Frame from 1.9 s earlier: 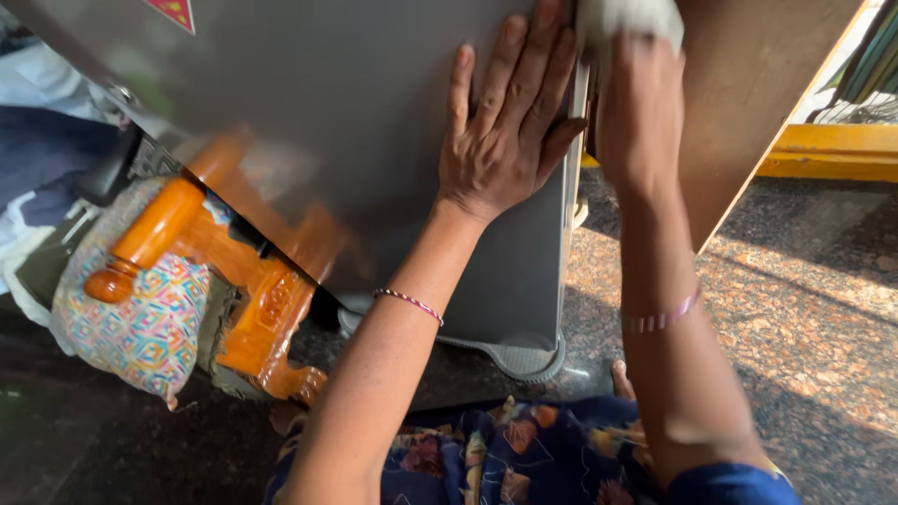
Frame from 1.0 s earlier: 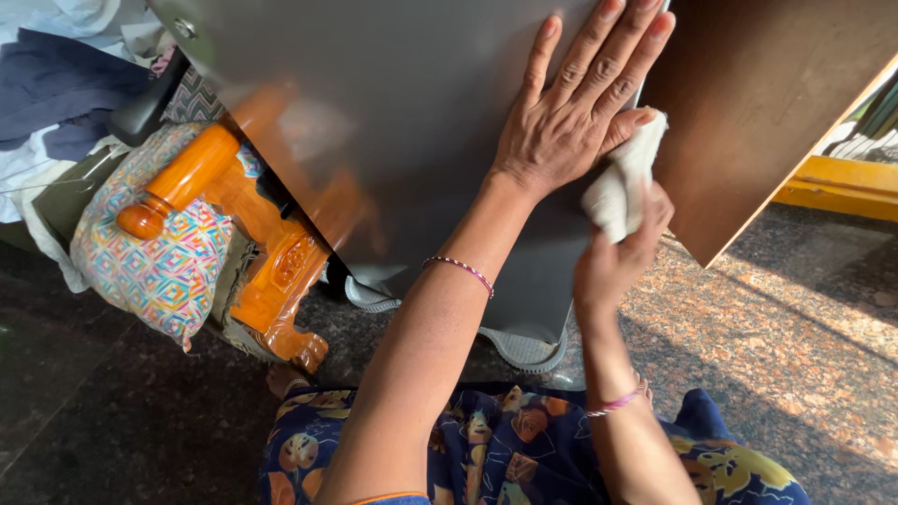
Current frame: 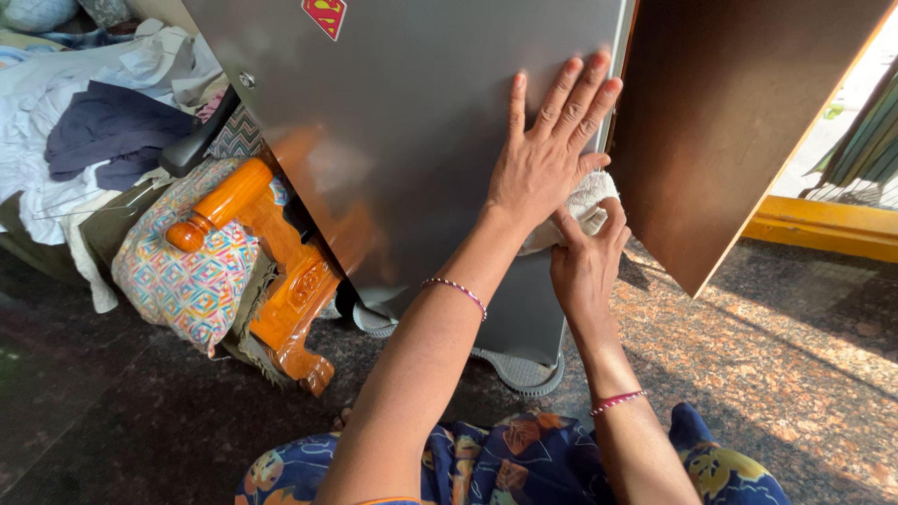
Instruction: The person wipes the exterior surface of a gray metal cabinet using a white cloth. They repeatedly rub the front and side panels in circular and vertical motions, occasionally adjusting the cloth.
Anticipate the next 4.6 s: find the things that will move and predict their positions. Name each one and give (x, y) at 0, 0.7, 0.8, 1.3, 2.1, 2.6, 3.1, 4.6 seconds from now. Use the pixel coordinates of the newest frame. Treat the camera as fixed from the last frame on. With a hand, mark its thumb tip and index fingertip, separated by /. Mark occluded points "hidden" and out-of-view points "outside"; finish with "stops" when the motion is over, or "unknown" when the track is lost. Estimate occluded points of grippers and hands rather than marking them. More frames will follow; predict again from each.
white cloth: (582, 203) (521, 232) (535, 211) (510, 298) (530, 212) (525, 302) (532, 320) (479, 303)
left hand: (609, 163)/(615, 80) (484, 292)/(456, 245) (483, 293)/(460, 247) (465, 293)/(443, 249) (458, 291)/(444, 249) (450, 307)/(436, 261) (453, 303)/(450, 311) (427, 295)/(381, 267)
right hand: (566, 249)/(552, 205) (515, 262)/(488, 245) (522, 255)/(515, 247) (533, 324)/(493, 319) (526, 252)/(516, 240) (562, 322)/(527, 321) (556, 339)/(530, 335) (499, 326)/(474, 314)

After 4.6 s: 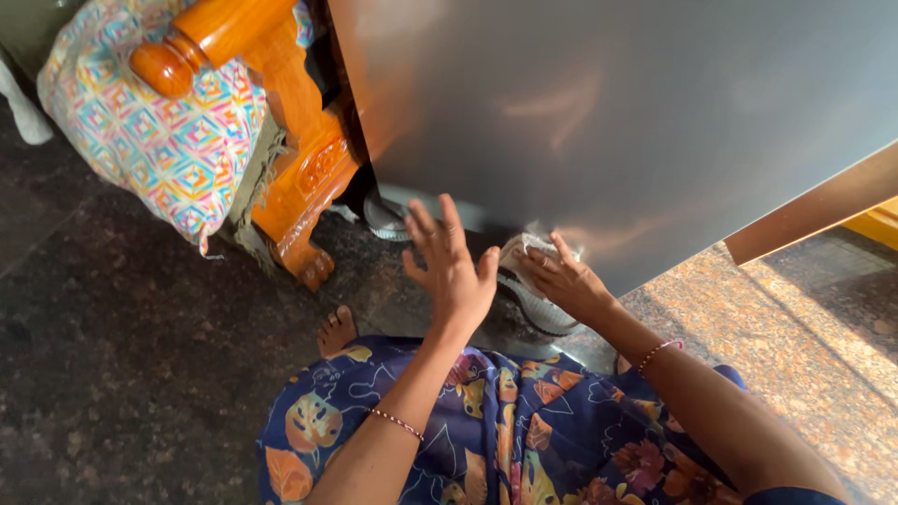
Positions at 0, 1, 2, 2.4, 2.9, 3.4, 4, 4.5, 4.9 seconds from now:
white cloth: (533, 254) (787, 126) (557, 204) (580, 173) (511, 227) (503, 227) (508, 89) outside outside
left hand: (496, 247)/(444, 198) (475, 242)/(435, 201) (470, 247)/(448, 207) (480, 253)/(451, 197) (478, 250)/(437, 205) (476, 246)/(444, 209) (468, 242)/(447, 211) (486, 259)/(475, 231) (508, 291)/(508, 270)
right hand: (552, 286)/(524, 267) (751, 180)/(764, 153) (573, 241)/(545, 216) (582, 216)/(576, 211) (526, 249)/(514, 218) (528, 250)/(509, 232) (537, 136)/(526, 115) (724, 5)/outside outside

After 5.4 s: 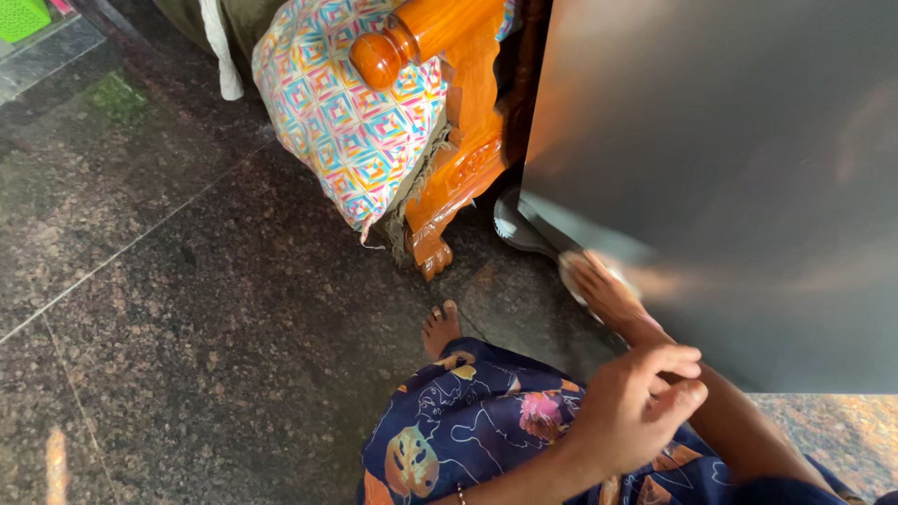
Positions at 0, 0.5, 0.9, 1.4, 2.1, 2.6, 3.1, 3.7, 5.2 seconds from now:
white cloth: (589, 276) outside (780, 261) outside (858, 353) outside (782, 344) outside outside
left hand: (699, 393)/(690, 352) (677, 339)/(669, 310) (645, 293)/(634, 265) (762, 315)/(743, 268) (820, 309)/(795, 232) (828, 313)/(797, 231) (819, 309)/(793, 227) (810, 323)/(766, 226) (767, 332)/(778, 249)
right hand: (595, 306)/(574, 273) outside (834, 309)/(839, 268) outside (813, 345)/(846, 340) outside (775, 338)/(755, 329) (883, 257)/(876, 249) (893, 361)/outside

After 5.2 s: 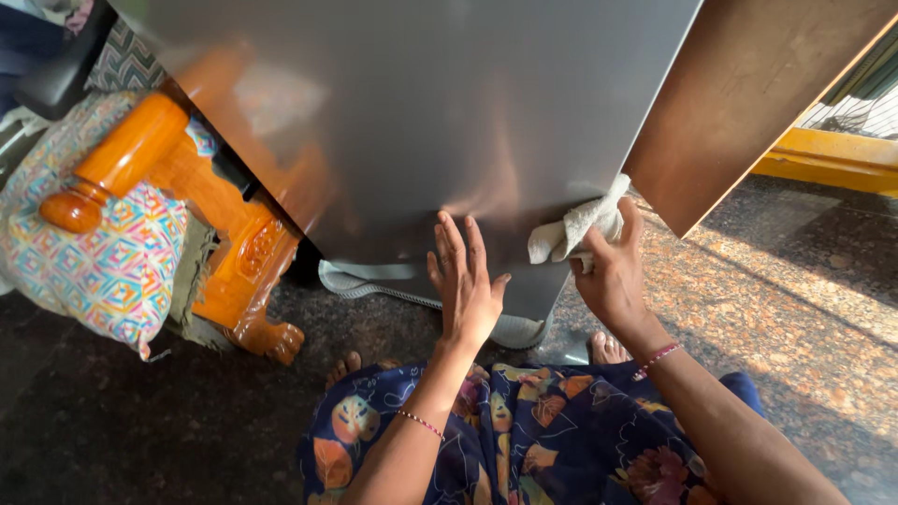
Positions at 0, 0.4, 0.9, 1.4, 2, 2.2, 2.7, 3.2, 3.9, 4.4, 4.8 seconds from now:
white cloth: (582, 227) (605, 172) (617, 210) (555, 282) (568, 272) (563, 281) (566, 266) (632, 184) (646, 216) (591, 267) (564, 213)
left hand: (510, 275)/(469, 217) (511, 280)/(476, 222) (521, 270)/(510, 229) (480, 262)/(477, 253) (473, 255)/(472, 249) (473, 254)/(474, 247) (476, 254)/(477, 249) (477, 255)/(479, 248) (477, 253)/(479, 248) (471, 258)/(473, 252) (470, 261)/(474, 258)
right hand: (574, 255)/(575, 219) (586, 211)/(601, 180) (608, 245)/(611, 217) (554, 302)/(557, 275) (569, 292)/(570, 257) (564, 300)/(565, 264) (570, 279)/(576, 248) (611, 216)/(660, 187) (590, 234)/(594, 228) (566, 270)/(566, 264) (550, 255)/(526, 229)

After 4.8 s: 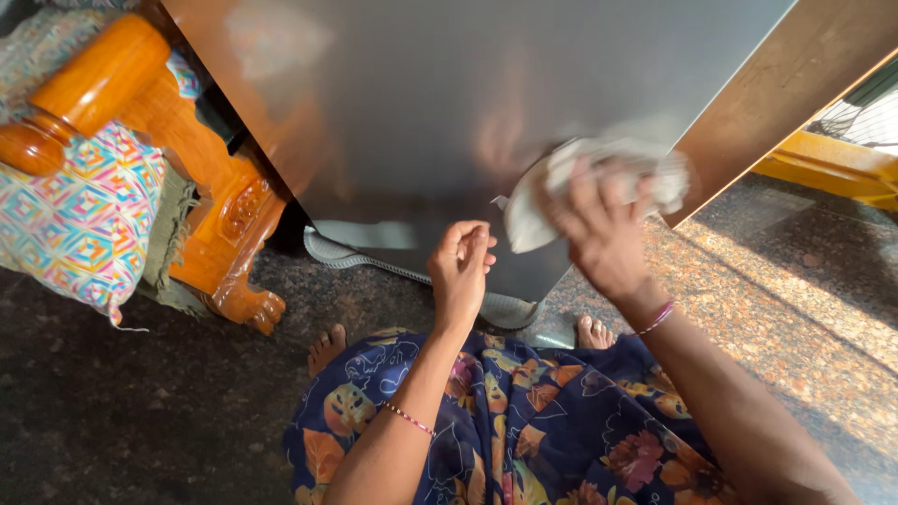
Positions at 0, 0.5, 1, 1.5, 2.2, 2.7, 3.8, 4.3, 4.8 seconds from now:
white cloth: (589, 185) (651, 81) (552, 119) (657, 218) (623, 189) (634, 179) (582, 182) (673, 125) (681, 97)
left hand: (484, 231)/(488, 228) (475, 235)/(480, 231) (470, 231)/(481, 232) (462, 236)/(473, 235) (468, 234)/(477, 233) (461, 235)/(471, 234) (446, 254)/(456, 252) (457, 261)/(467, 260) (451, 264)/(461, 264)
right hand: (568, 230)/(548, 200) (611, 134)/(584, 93) (527, 173)/(510, 131) (603, 226)/(598, 238) (596, 223)/(624, 173) (622, 207)/(631, 164) (551, 229)/(532, 204) (629, 177)/(618, 153) (613, 154)/(595, 126)

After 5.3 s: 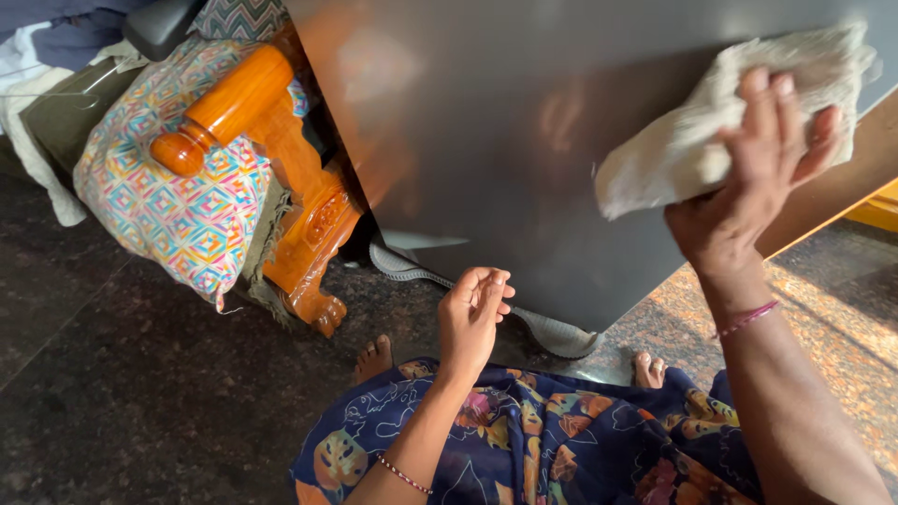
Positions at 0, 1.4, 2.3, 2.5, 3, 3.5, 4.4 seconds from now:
white cloth: (723, 123) (647, 86) (668, 102) (666, 1) (488, 173) (363, 78) (578, 212)
left hand: (501, 278)/(508, 278) (484, 301)/(491, 299) (473, 288)/(447, 264) (470, 293)/(435, 266) (459, 290)/(433, 265) (429, 284)/(418, 265) (444, 287)/(432, 270)
right hand: (664, 165)/(685, 128) (614, 151)/(616, 87) (625, 156)/(601, 111) (678, 67)/outside (486, 203)/(443, 179) (375, 127)/(345, 99) (572, 234)/(540, 211)

